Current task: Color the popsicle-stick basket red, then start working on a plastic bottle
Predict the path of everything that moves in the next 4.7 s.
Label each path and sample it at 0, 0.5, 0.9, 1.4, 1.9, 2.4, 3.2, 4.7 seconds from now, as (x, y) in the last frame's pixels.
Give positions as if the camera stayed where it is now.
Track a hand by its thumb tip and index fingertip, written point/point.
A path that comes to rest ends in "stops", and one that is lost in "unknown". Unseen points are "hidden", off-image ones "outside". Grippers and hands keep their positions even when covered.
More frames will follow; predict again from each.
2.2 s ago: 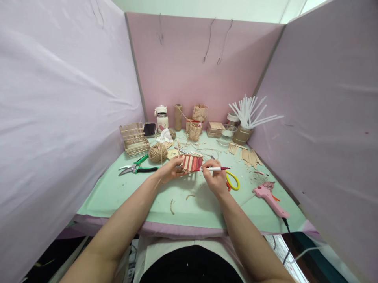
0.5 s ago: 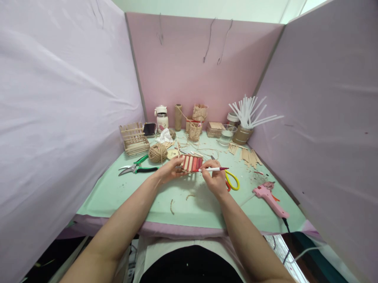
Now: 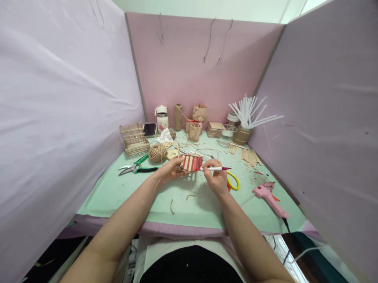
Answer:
red-striped popsicle-stick basket: (191, 164) (191, 164) (191, 164) (191, 164) (191, 164) (192, 165) (191, 165) (186, 157)
left hand: (187, 158)/(188, 157) (187, 158)/(188, 158) (187, 158)/(188, 157) (187, 158)/(188, 158) (188, 158)/(188, 158) (188, 159)/(188, 158) (188, 158)/(187, 158) (180, 150)/(183, 153)
right hand: (205, 167)/(203, 171) (205, 167)/(203, 172) (204, 167)/(203, 171) (205, 165)/(203, 169) (205, 164)/(202, 167) (206, 162)/(203, 164) (205, 164)/(203, 167) (209, 160)/(206, 156)

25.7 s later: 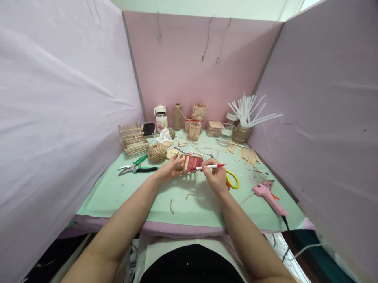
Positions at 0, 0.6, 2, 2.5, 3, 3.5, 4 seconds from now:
red-striped popsicle-stick basket: (191, 164) (192, 166) (192, 166) (192, 166) (192, 166) (187, 159) (190, 152)
red and white marker: (210, 167) (213, 164) (213, 163) (213, 164) (213, 164) (219, 158) (219, 158)
left hand: (188, 158)/(186, 154) (188, 160)/(186, 154) (189, 160)/(186, 155) (188, 160)/(186, 154) (188, 159)/(186, 154) (182, 152)/(185, 154) (185, 145)/(186, 147)
right hand: (203, 165)/(202, 169) (206, 161)/(205, 163) (206, 161)/(205, 163) (205, 161)/(204, 163) (206, 161)/(204, 164) (214, 155)/(212, 156) (218, 155)/(219, 149)

